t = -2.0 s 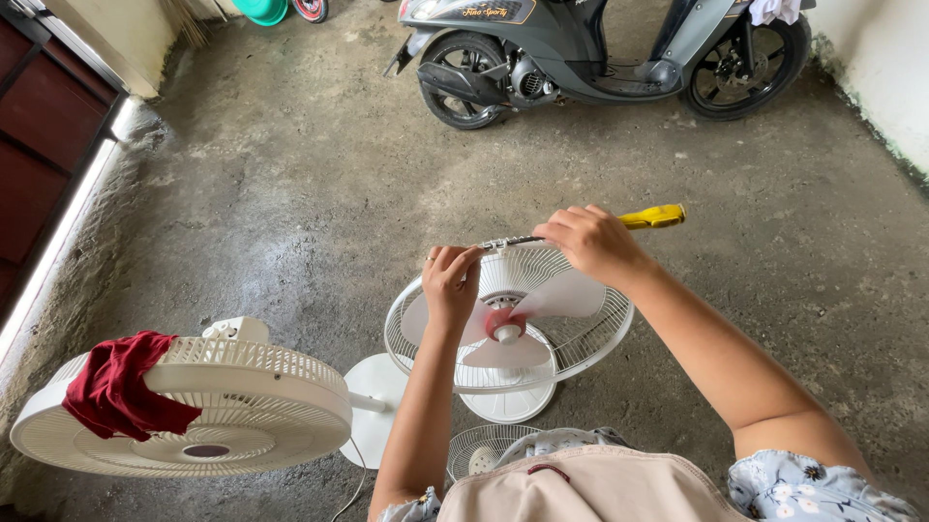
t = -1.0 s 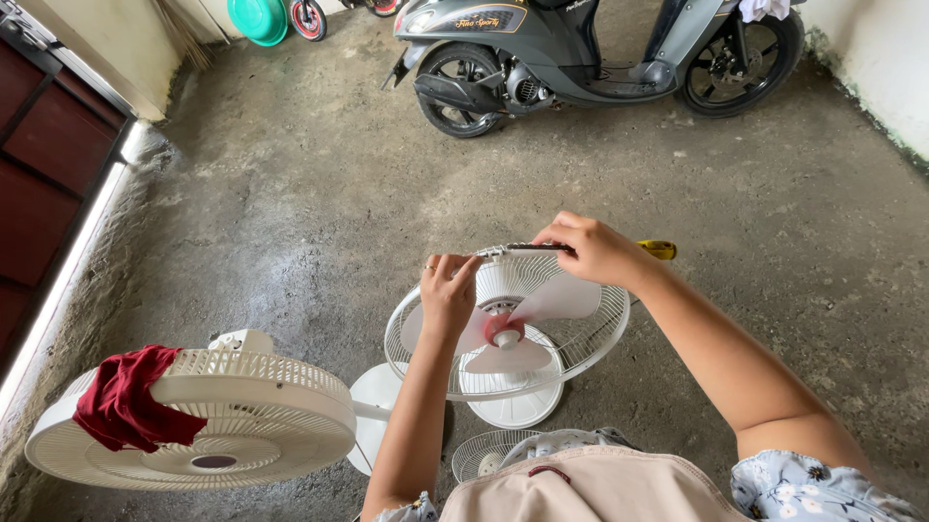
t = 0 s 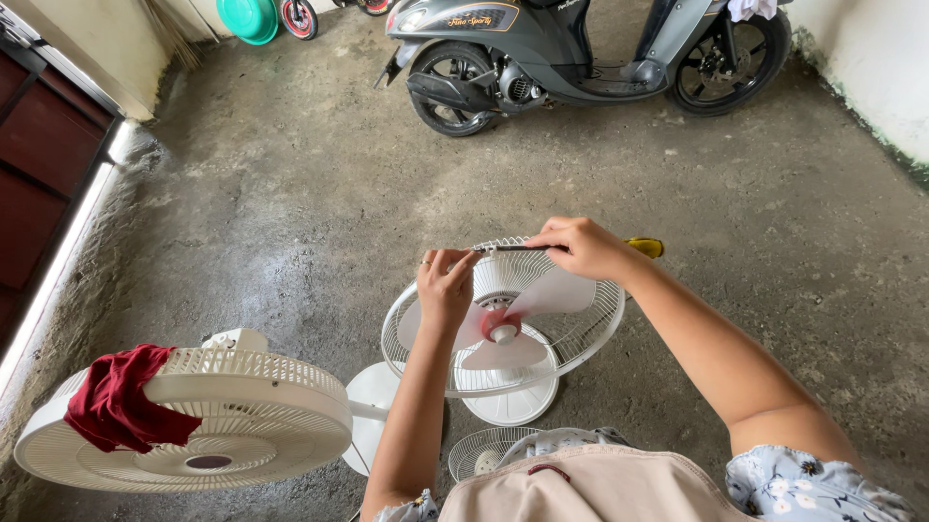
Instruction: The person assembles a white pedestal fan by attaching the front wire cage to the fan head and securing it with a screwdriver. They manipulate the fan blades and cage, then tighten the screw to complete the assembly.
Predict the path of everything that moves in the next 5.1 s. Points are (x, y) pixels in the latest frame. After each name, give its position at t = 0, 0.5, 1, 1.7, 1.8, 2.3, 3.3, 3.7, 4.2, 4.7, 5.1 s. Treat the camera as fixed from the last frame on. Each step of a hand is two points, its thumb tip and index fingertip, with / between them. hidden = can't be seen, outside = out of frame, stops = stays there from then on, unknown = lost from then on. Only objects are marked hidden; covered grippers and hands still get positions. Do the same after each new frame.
screwdriver with dark metal shaft: (555, 248) (547, 245) (550, 249) (552, 240) (553, 242) (558, 245) (524, 250) (518, 256) stops
yellow screwdriver handle: (643, 248) (638, 237) (653, 251) (640, 257) (641, 257) (629, 266) (603, 283) (601, 287) (594, 291) stops
left hand: (468, 261)/(478, 254) (469, 260)/(478, 257) (471, 261)/(477, 259) (470, 259)/(473, 259) (471, 260)/(473, 257) (473, 270)/(478, 261) (488, 267)/(484, 261) stops
right hand: (547, 253)/(527, 247) (540, 249)/(523, 241) (529, 251)/(523, 245) (539, 251)/(536, 241) (542, 252)/(536, 243) (546, 259)/(541, 241) (514, 266)/(513, 254) (511, 268)/(512, 255) stops

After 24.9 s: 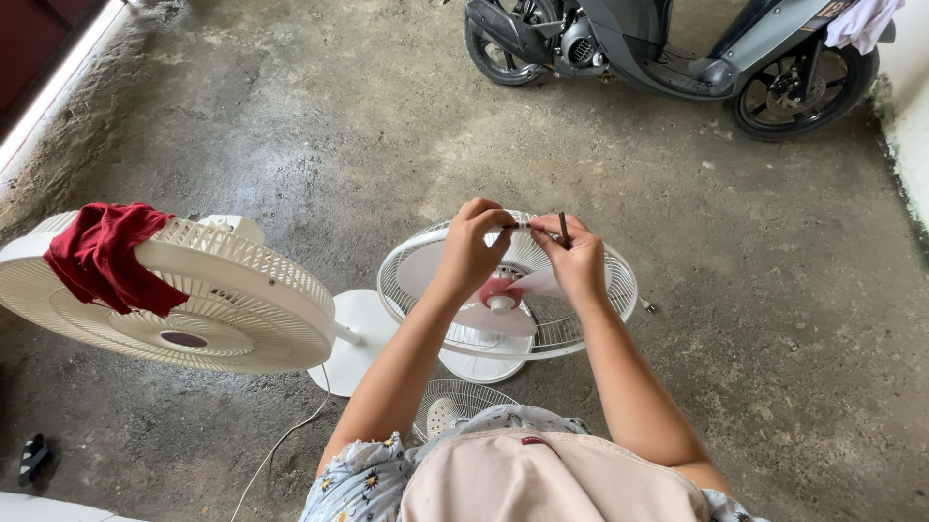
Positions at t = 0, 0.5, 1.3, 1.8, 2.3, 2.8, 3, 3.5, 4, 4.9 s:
screwdriver with dark metal shaft: (563, 231) (558, 232) (557, 231) (556, 232) (558, 234) (580, 246) (577, 241) (583, 256) (601, 276) (622, 268)
left hand: (509, 230)/(511, 222) (505, 231)/(506, 219) (509, 226)/(510, 216) (506, 226)/(507, 217) (513, 233)/(513, 211) (451, 232)/(451, 219) (451, 231)/(451, 217) (454, 243)/(455, 230) (428, 256)/(411, 236) (391, 272)/(392, 260)
right hand: (534, 232)/(532, 223) (532, 232)/(530, 222) (531, 231)/(531, 221) (533, 233)/(532, 221) (540, 232)/(539, 217) (578, 233)/(579, 223) (580, 230)/(580, 224) (584, 235)/(585, 229) (594, 250)/(606, 238) (615, 259)/(619, 249)

